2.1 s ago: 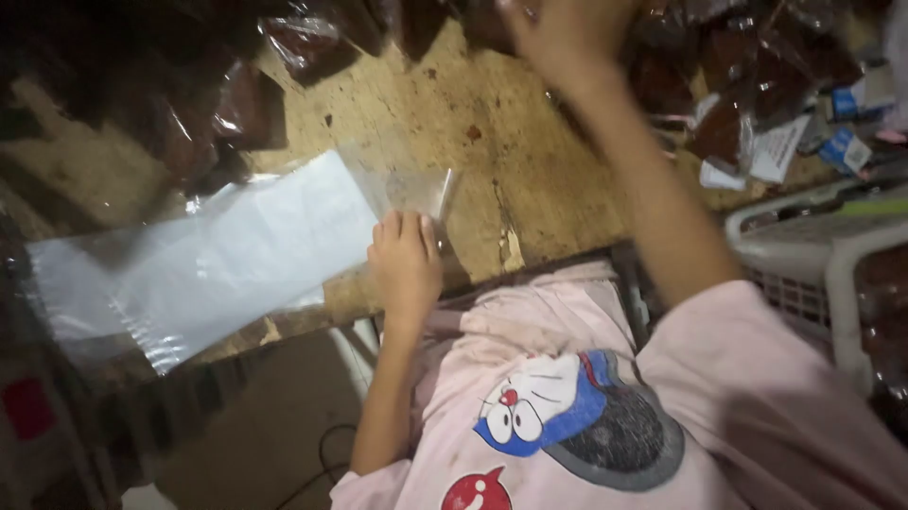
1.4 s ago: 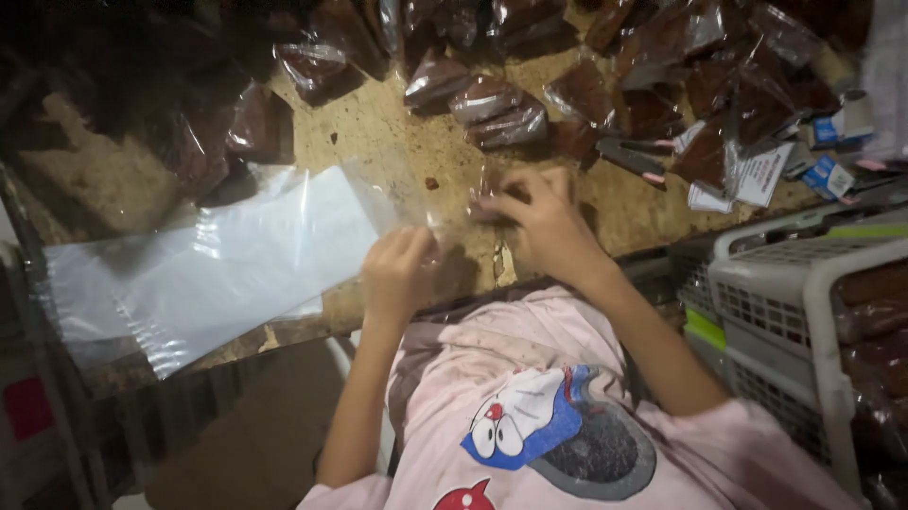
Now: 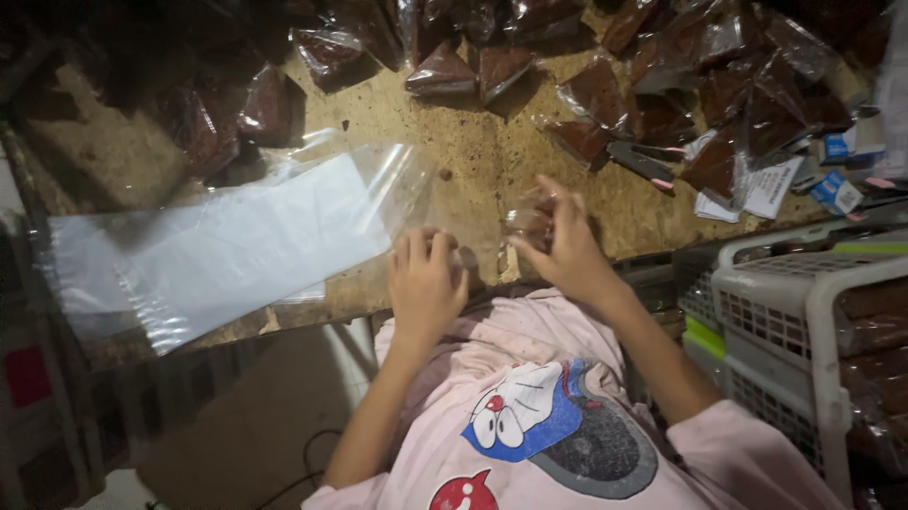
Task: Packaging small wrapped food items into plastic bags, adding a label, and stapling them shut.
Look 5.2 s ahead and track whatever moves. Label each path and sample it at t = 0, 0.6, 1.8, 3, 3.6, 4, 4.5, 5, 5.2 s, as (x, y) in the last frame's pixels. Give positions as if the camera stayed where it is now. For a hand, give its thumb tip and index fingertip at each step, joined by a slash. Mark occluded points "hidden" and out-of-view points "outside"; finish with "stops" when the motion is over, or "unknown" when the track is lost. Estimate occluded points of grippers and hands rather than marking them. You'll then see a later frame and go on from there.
clear plastic bag: (404, 198) (418, 214) (414, 222) (425, 213) (442, 210) (463, 214) (500, 223) stops
wrapped brown cake wedge: (528, 227) (472, 233) (450, 245) (475, 222) (450, 209) (463, 199) (494, 214) stops
wrapped brown cake wedge: (501, 71) (501, 71) (533, 161) (524, 248) hidden hidden hidden hidden hidden
wrapped brown cake wedge: (577, 140) (577, 140) (543, 170) (530, 252) hidden hidden hidden hidden hidden
wrapped brown cake wedge: (441, 74) (441, 74) (441, 74) (441, 74) (441, 74) (441, 74) (457, 88) (593, 222) (501, 222)
wrapped brown cake wedge: hidden hidden hidden (670, 69) (670, 69) (670, 69) (670, 58) (575, 220) (569, 211)
left hand: (458, 267)/(450, 251) (468, 270)/(468, 264) (524, 181)/(523, 147) (543, 269)/(502, 210) (457, 255)/(472, 212) (497, 205)/(483, 172) (444, 133)/(481, 96) (561, 242)/(520, 247) (498, 247)/(472, 256)
right hand: (514, 251)/(539, 182) (483, 251)/(488, 223) (535, 188)/(545, 140) (510, 270)/(537, 211) (498, 250)/(487, 238) (497, 259)/(500, 220) (635, 71)/(667, 29) (600, 176)/(556, 165) (625, 172)/(566, 152)

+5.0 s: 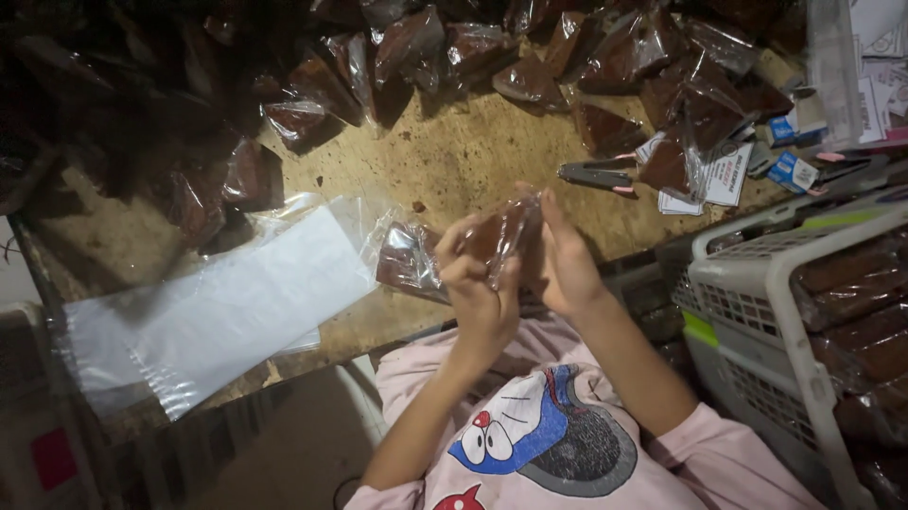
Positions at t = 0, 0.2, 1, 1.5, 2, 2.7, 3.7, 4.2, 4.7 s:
wrapped brown cake wedge: (490, 244) (447, 248) (444, 261) (426, 273) (441, 258) (458, 286) (465, 268) (447, 251) hidden
wrapped brown cake wedge: (528, 234) (519, 226) (530, 218) (517, 223) (526, 238) (483, 292) (486, 272) hidden hidden
left hand: (518, 256)/(482, 265) (472, 267)/(448, 279) (477, 269)/(432, 238) (407, 285)/(403, 268) (506, 279)/(459, 228) (455, 278)/(455, 276) (462, 268)/(460, 268) (467, 272)/(464, 271) (446, 253)/(418, 217)
right hand: (546, 190)/(508, 184) (565, 184)/(514, 171) (517, 241)/(521, 196) (502, 237)/(522, 198) (503, 248)/(545, 186) (471, 318)/(462, 303) (475, 285)/(465, 257) (465, 260)/(463, 232) (471, 275)/(462, 247)

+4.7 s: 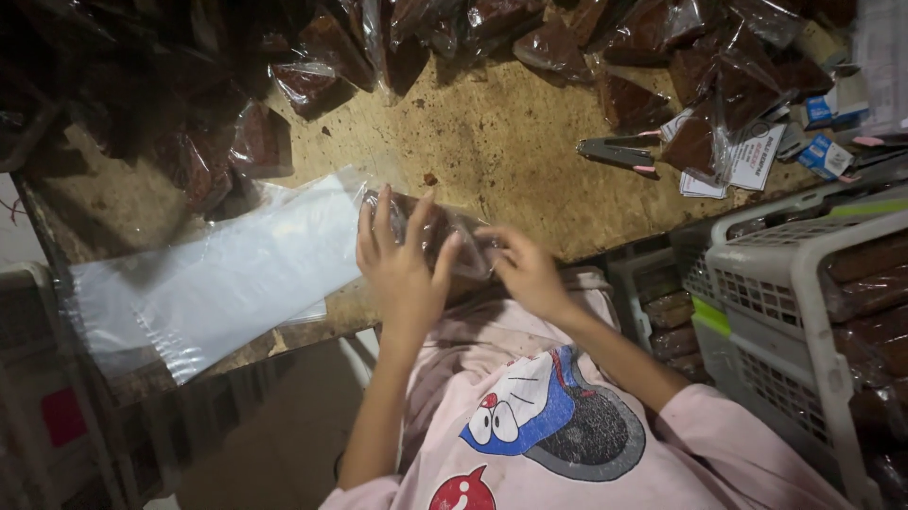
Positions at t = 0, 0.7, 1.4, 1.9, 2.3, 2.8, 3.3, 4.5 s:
clear plastic bag: (426, 238) (409, 244) (409, 244) (389, 234) (392, 230) (363, 207) (395, 200) (414, 215)
wrapped brown cake wedge: (552, 51) (552, 51) (496, 201) (526, 273) (488, 259) hidden hidden hidden
wrapped brown cake wedge: (631, 101) (613, 97) (521, 200) (536, 268) (487, 265) hidden hidden hidden
left hand: (458, 234)/(431, 196) (531, 153)/(538, 109) (514, 212)/(509, 187) (468, 260)/(431, 217) (483, 273)/(465, 237) (403, 250)/(412, 251) (455, 206)/(422, 164) (449, 230)/(421, 185)
right hand: (482, 258)/(474, 229) (602, 118)/(617, 86) (530, 207)/(521, 172) (547, 296)/(523, 239) (496, 260)/(480, 239) (465, 250)/(459, 248) (479, 247)/(473, 207) (597, 216)/(582, 204)

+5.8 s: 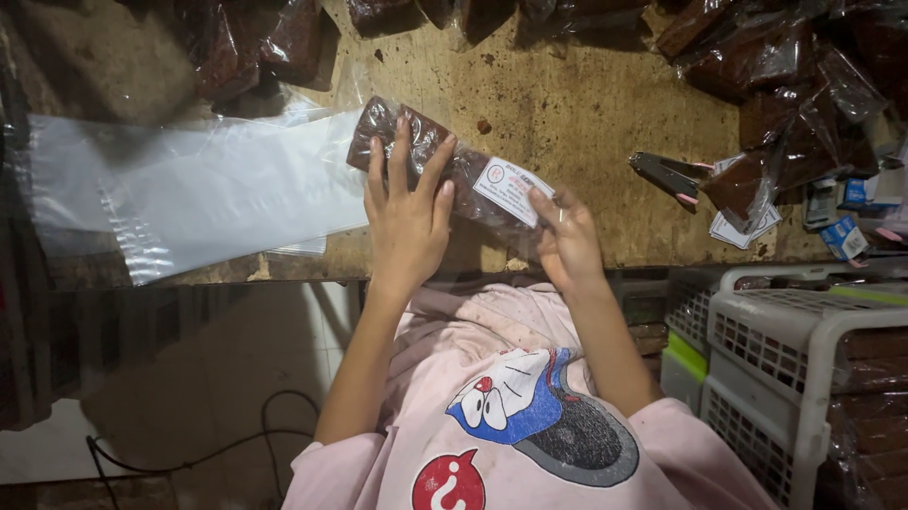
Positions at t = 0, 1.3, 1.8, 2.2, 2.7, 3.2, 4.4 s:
clear plastic bag: (451, 176) (412, 156) (403, 139) (411, 144) (436, 159) (435, 169) (532, 268)
wrapped brown cake wedges: (482, 14) outside (574, 92) (565, 200) (517, 213) (513, 213) hidden
white printed paper label: (512, 191) (442, 190) (420, 159) (435, 169) (460, 170) (458, 179) hidden
left hand: (448, 184)/(453, 142) outside (526, 157)/(503, 100) (473, 242)/(469, 234) (510, 250)/(510, 251) (539, 253)/(503, 241) (569, 316)/(555, 257)

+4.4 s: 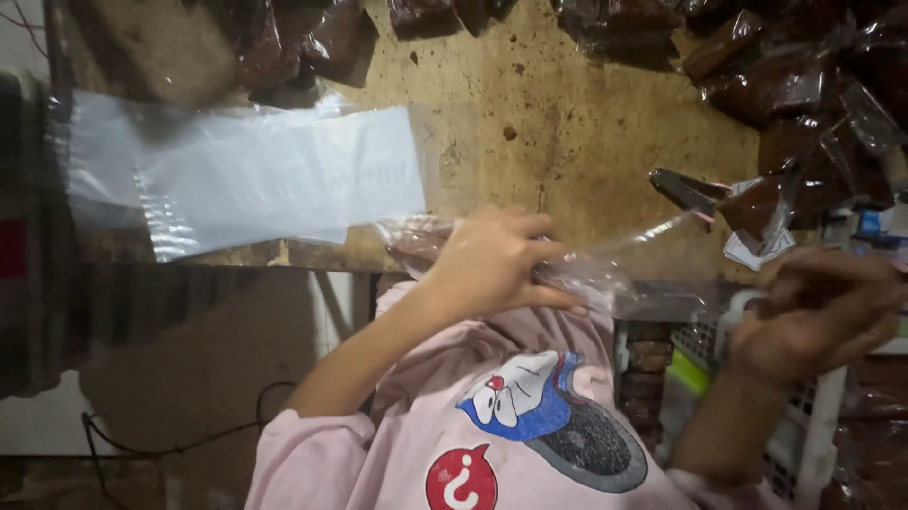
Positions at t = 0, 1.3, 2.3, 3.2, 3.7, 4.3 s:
clear plastic bag: (546, 272) (602, 292) (580, 269) (580, 262) (580, 264) (588, 273)
small metal stapler with pink tips: (687, 193) (687, 193) (667, 184) (742, 339) (747, 328) (640, 168)
left hand: (584, 317)/(572, 260) (611, 327)/(599, 312) (651, 336)/(646, 291) (640, 314)/(621, 302) (638, 337)/(643, 317) (644, 343)/(657, 317)
right hand: (828, 292)/(781, 275) (618, 326)/(640, 327) (686, 204)/(666, 214) (826, 432)/(723, 305) (837, 370)/(707, 307) (653, 159)/(662, 155)

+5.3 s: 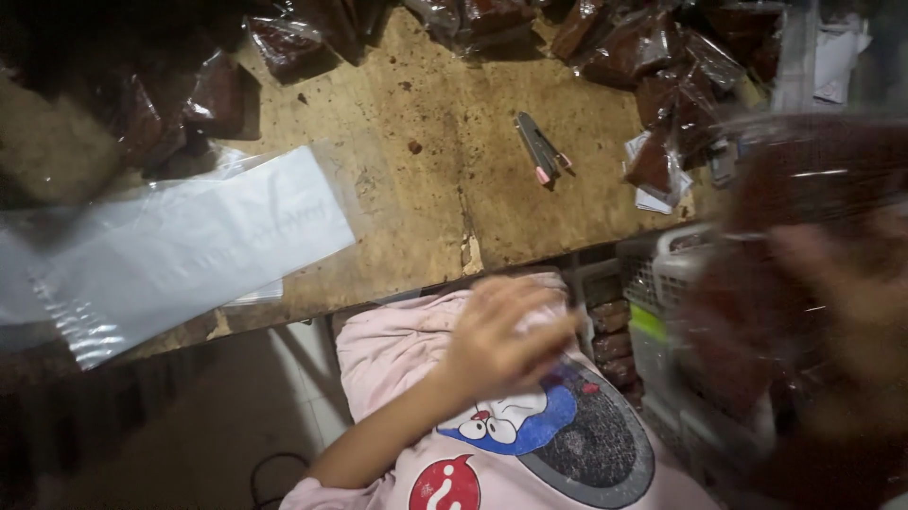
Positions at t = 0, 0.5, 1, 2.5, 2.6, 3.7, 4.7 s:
clear plastic bag: (213, 248) (213, 248) (218, 250) (208, 249) (215, 245) (225, 240) (261, 179)
wrapped brown cake wedge: hidden hidden hidden (445, 140) (444, 141) (469, 209) (547, 164)
wrapped brown cake wedge: hidden hidden hidden (419, 97) (422, 97) (498, 143) (498, 143)
left hand: (564, 346)/(567, 320) (424, 255)/(391, 212) (422, 254)/(390, 213) (413, 236)/(386, 210) (408, 208)/(380, 190) (454, 267)/(441, 244) (428, 241)/(399, 229)

